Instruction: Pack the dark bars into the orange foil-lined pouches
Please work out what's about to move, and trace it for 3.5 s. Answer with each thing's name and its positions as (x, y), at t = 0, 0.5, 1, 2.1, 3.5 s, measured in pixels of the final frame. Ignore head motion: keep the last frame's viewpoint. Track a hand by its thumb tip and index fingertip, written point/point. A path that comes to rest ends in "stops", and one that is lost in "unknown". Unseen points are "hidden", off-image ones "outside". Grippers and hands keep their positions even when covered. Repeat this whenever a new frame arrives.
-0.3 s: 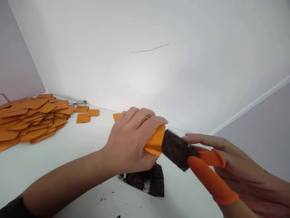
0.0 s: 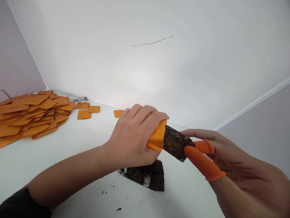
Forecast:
orange foil-lined pouch: (157, 136) (164, 148) (155, 134) (154, 140) (162, 151)
left hand: (157, 136)/(166, 121) (162, 148)/(175, 132) (156, 142)/(163, 121) (166, 143)/(164, 144) (180, 158)/(171, 155)
right hand: (186, 151)/(184, 147) (169, 146)/(162, 141) (155, 147)/(147, 151) (173, 146)/(164, 140) (187, 160)/(187, 163)

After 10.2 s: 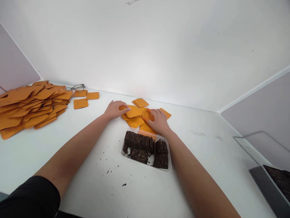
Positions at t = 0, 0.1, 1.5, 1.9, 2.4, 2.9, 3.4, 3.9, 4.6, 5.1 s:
bunch of empty orange pouches: (137, 115) (137, 118) (142, 117) (143, 117) (142, 115) (146, 111) (143, 115) (142, 113) (144, 115) (145, 117)
left hand: (128, 109)/(126, 105) (130, 112)/(128, 108) (141, 121)/(134, 108) (143, 121)/(134, 105) (142, 116)/(134, 102) (144, 115)/(139, 105) (146, 124)/(144, 108) (144, 120)/(141, 110) (144, 122)/(144, 109) (142, 121)/(143, 109)
right hand: (145, 117)/(148, 111) (144, 117)/(147, 111) (146, 113)/(147, 109) (146, 113)/(144, 109) (149, 111)/(147, 109) (152, 108)/(150, 106) (142, 118)/(142, 110) (143, 117)/(145, 105) (150, 108)/(146, 107) (152, 110)/(151, 110)

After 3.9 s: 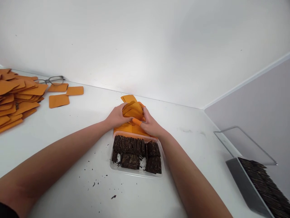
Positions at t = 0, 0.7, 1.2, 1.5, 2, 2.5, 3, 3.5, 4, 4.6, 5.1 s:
left hand: (135, 119)/(132, 107) (135, 121)/(135, 107) (133, 119)/(135, 107) (134, 119)/(140, 107) (133, 116)/(128, 110) (130, 116)/(130, 111) (129, 113)/(132, 99) (131, 115)/(127, 106) (130, 116)/(126, 114) (131, 114)/(128, 108) (131, 112)/(125, 101)
right hand: (134, 116)/(137, 101) (142, 106)/(138, 104) (144, 107)/(143, 107) (141, 109)/(140, 108) (147, 106)/(148, 101) (145, 107)/(148, 99) (142, 110)/(146, 101) (132, 117)/(134, 111) (133, 117)/(135, 114) (138, 112)/(142, 110) (144, 109)/(147, 109)

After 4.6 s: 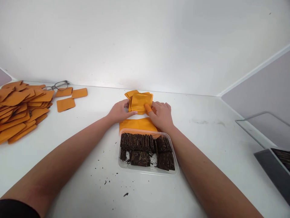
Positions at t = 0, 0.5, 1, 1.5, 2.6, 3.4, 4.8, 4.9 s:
bunch of empty orange pouches: (140, 104) (142, 106) (147, 107) (147, 107) (147, 107) (147, 107) hidden hidden
orange foil-lined pouch: hidden hidden hidden hidden (145, 115) (155, 85) hidden hidden
left hand: (136, 111)/(133, 105) (136, 108)/(129, 98) (132, 104)/(127, 98) (135, 107)/(132, 94) (140, 111)/(137, 100) (121, 86)/(127, 81) unknown
right hand: (144, 108)/(148, 106) (150, 104)/(153, 104) (164, 99)/(167, 98) (153, 103)/(153, 104) (147, 104)/(147, 104) (162, 87)/(164, 89) unknown

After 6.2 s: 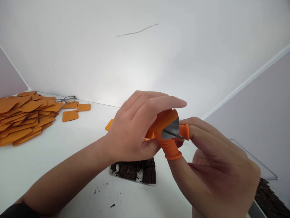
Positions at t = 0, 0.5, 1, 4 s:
orange foil-lined pouch: (165, 125) (164, 126) (167, 132) hidden
left hand: (164, 129)/(189, 111) (168, 127)/(176, 116) (163, 138)/(184, 118) unknown
right hand: (165, 138)/(174, 147) (156, 136)/(188, 127) (167, 166)/(177, 148) unknown

